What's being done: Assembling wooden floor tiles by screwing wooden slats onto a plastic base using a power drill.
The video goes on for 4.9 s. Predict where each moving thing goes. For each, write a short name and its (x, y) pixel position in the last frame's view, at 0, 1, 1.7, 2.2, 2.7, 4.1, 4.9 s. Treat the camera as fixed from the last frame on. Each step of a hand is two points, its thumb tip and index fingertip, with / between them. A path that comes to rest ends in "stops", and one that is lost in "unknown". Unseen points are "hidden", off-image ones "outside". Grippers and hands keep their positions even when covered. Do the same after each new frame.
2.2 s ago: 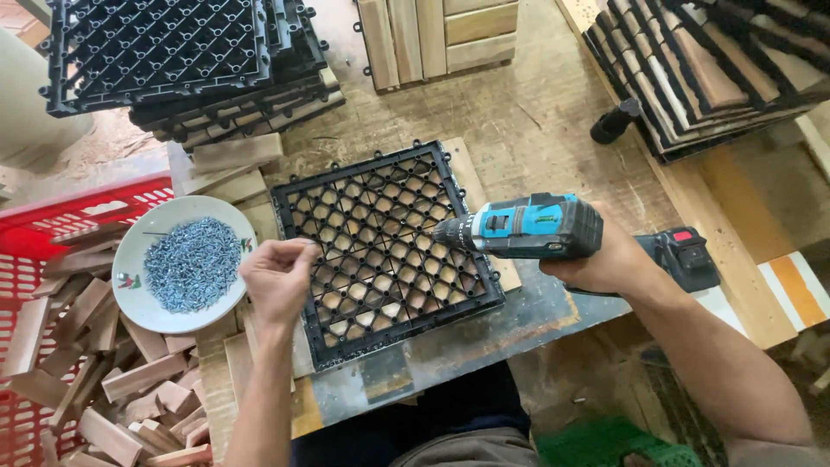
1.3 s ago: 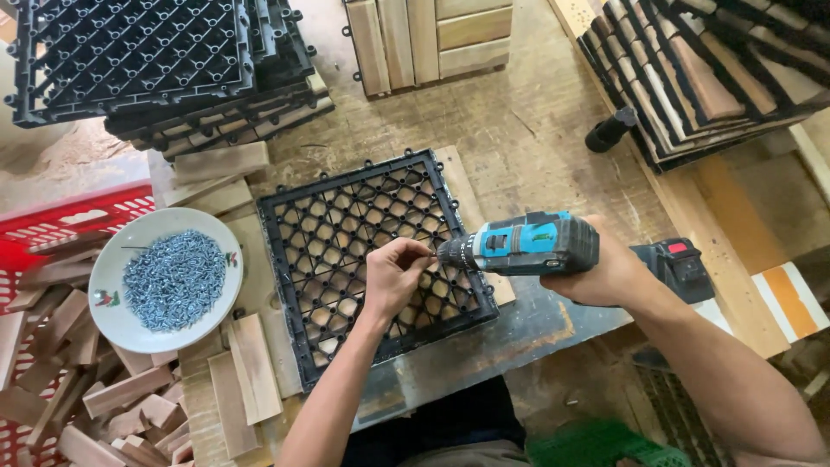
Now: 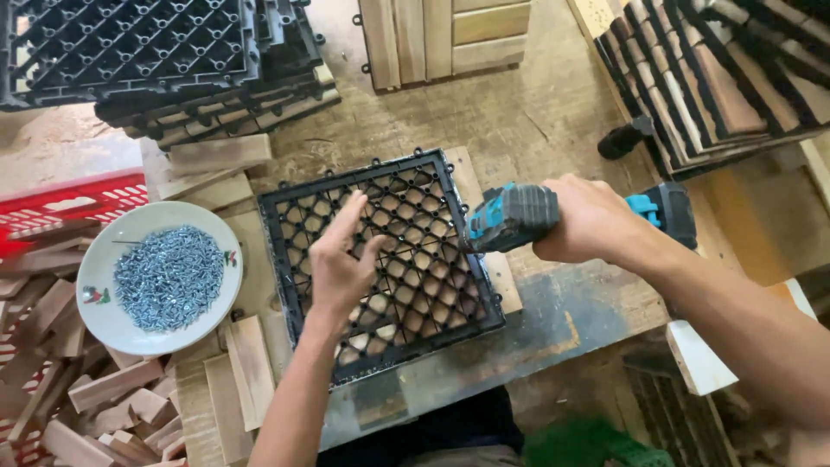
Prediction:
blue and black cordless drill: (532, 217) (540, 232) (538, 296) (535, 299) (545, 300) (535, 260) (503, 227)
small silver screw: hidden hidden (385, 305) (405, 290) (414, 290) (439, 261) hidden
left hand: (387, 235)/(368, 195) (176, 277)/(174, 279) (363, 292)/(373, 297) (391, 283)/(406, 295) (402, 281)/(416, 296) (430, 262)/(448, 260) (171, 295)/(151, 279)
right hand: (543, 244)/(551, 234) (561, 255)/(558, 243) (549, 339)/(545, 320) (529, 326)/(540, 325) (537, 326)/(553, 334) (544, 288)/(560, 285) (520, 253)/(518, 239)

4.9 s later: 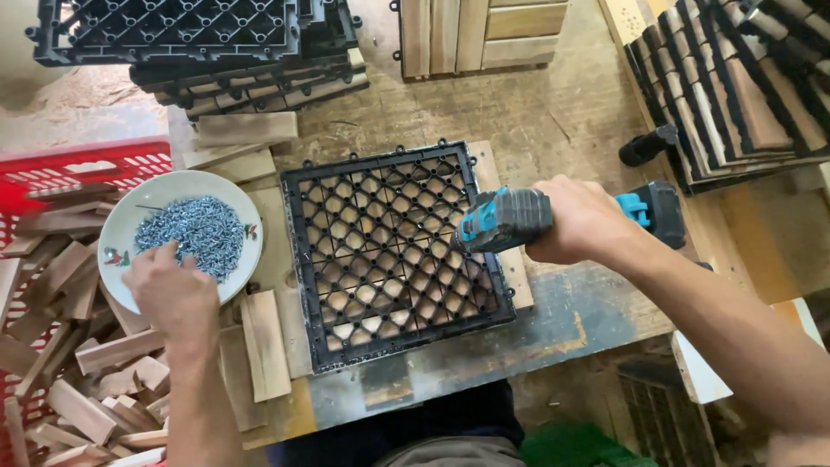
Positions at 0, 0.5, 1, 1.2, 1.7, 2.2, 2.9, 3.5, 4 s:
blue and black cordless drill: (525, 219) (525, 217) (549, 229) (546, 266) (545, 289) (531, 284) (523, 281) (518, 230) (482, 227)
small silver screw: hidden hidden hidden (328, 266) (402, 267) (405, 269) (405, 262) hidden hidden
left hand: (189, 261)/(171, 245) (182, 259)/(181, 258) (194, 244)/(184, 251) (319, 263)/(314, 260) (393, 258)/(405, 267) (391, 253)/(408, 268) (389, 250)/(409, 261) (255, 242)/(241, 239) (192, 262)/(194, 259)
right hand: (541, 245)/(539, 232) (544, 235)/(533, 226) (541, 254)/(552, 239) (549, 286)/(544, 270) (530, 310)/(552, 317) (519, 307)/(535, 311) (516, 301)/(524, 302) (515, 270)/(526, 243) (491, 259)/(501, 237)

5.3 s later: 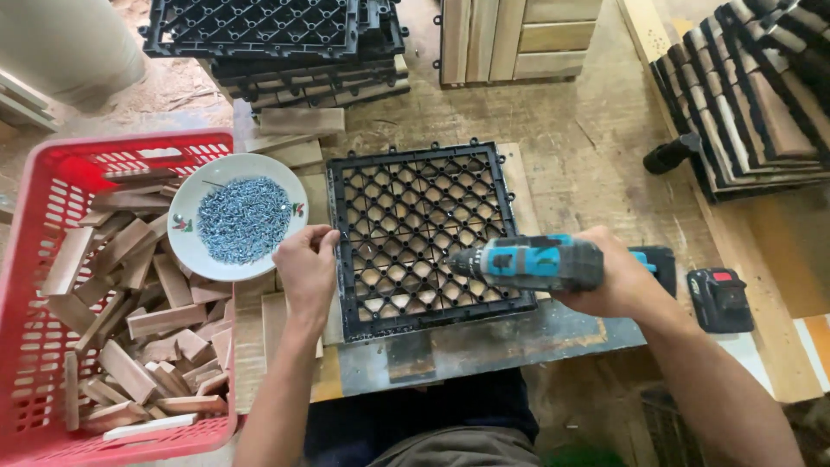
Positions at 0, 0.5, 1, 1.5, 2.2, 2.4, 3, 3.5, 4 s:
blue and black cordless drill: (545, 265) (568, 313) (563, 327) (581, 301) (543, 286) (524, 291) (522, 293) (542, 288) (564, 303)
small silver screw: hidden (433, 279) (436, 277) (469, 311) hidden hidden hidden hidden hidden
small silver screw: hidden hidden hidden hidden hidden hidden hidden (394, 270) (427, 279)
left hand: (335, 233)/(336, 227) (422, 263)/(428, 270) (425, 267)/(437, 275) (414, 283)/(399, 265) (376, 254)/(370, 254) (380, 254)/(371, 257) (378, 248)/(370, 252) (389, 261)/(391, 259) (416, 266)/(422, 277)
right hand: (554, 289)/(562, 280) (559, 341)/(561, 333) (544, 331)/(533, 308) (590, 328)/(593, 315) (554, 311)/(562, 296) (549, 308)/(541, 298) (542, 316)/(522, 292) (559, 312)/(551, 294) (554, 326)/(561, 328)

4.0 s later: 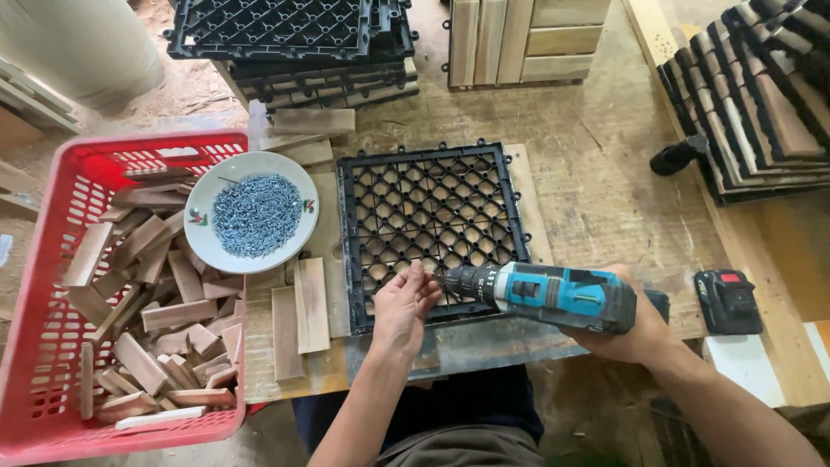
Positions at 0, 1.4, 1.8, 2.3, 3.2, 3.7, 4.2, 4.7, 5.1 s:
blue and black cordless drill: (560, 296) (466, 126) (448, 118) (438, 106) (417, 121) (424, 113) (426, 110) (415, 106) (410, 105)
left hand: (418, 261)/(424, 272) (388, 204)/(343, 175) (390, 206)/(391, 181) (394, 207)/(393, 184) stops
right hand: (550, 318)/(558, 320) (459, 152)/(473, 135) (451, 154)/(459, 135) (438, 143)/(450, 120) (423, 146)/(440, 126) (432, 141)/(444, 121) (425, 140)/(440, 116) (423, 128)/(434, 108) (423, 120)/(431, 107)

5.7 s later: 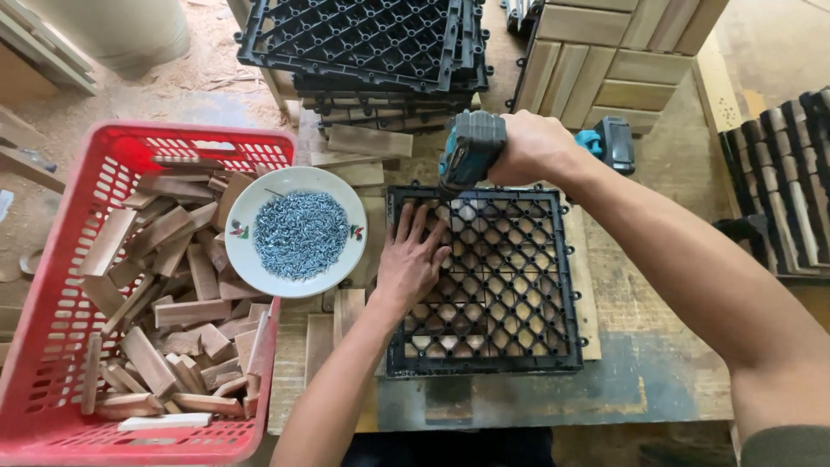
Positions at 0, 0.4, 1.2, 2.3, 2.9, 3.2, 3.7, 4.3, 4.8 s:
blue and black cordless drill: (481, 150) (497, 168) (508, 286) (501, 267) (566, 302) (569, 312) (567, 354) (579, 365) (591, 374)
small silver screw: hidden hidden hidden hidden hidden hidden (449, 305) (463, 308) (471, 296)
left hand: (447, 249)/(446, 222) (448, 248)/(445, 220) (401, 340)/(387, 319) (411, 277)/(400, 255) (397, 277)/(399, 276) (395, 267)/(398, 271) (443, 303)/(431, 284) (451, 303)/(455, 304) (464, 287)/(470, 296)
right hand: (488, 172)/(497, 153) (507, 194)/(515, 172) (507, 315)/(514, 298) (501, 292)/(501, 278) (557, 335)/(562, 307) (561, 348)/(569, 315) (567, 392)/(584, 350) (569, 396)/(585, 353) (576, 384)/(580, 334)

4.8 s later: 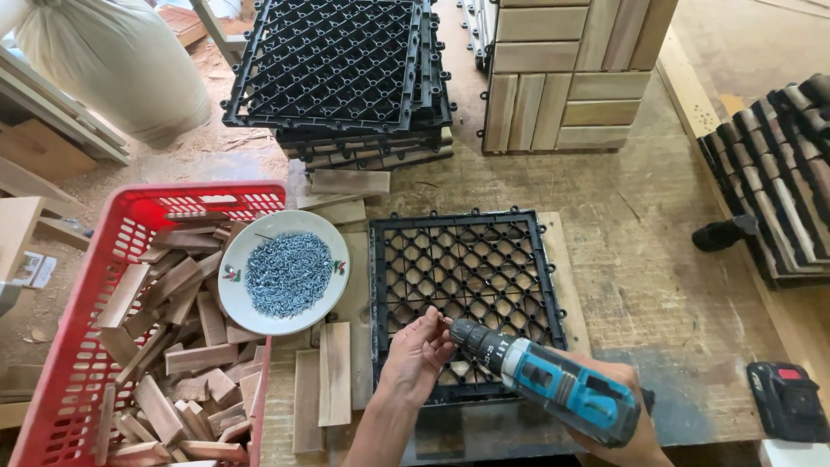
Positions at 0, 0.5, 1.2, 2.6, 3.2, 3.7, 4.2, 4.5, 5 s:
blue and black cordless drill: (564, 389) (531, 253) (487, 188) (504, 210) (533, 331) (530, 332) (536, 364) (536, 364) (569, 351)
small silver screw: (442, 318) (455, 234) hidden hidden hidden hidden hidden hidden hidden
small silver screw: hidden hidden hidden hidden hidden (336, 277) (406, 321) (408, 323) (440, 332)
left hand: (434, 308)/(442, 317) (442, 231)/(453, 235) (434, 237)/(433, 229) (455, 239)/(447, 199) (300, 280)/(298, 279) (342, 286)/(337, 275) (395, 313)/(403, 309) (397, 315)/(405, 317) (444, 339)/(438, 331)
right hand: (550, 401)/(551, 349) (527, 279)/(544, 271) (491, 211)/(501, 194) (524, 231)/(529, 220) (544, 355)/(543, 348) (536, 365)/(538, 344) (515, 378)/(530, 379) (516, 381)/(531, 382) (543, 368)/(555, 370)

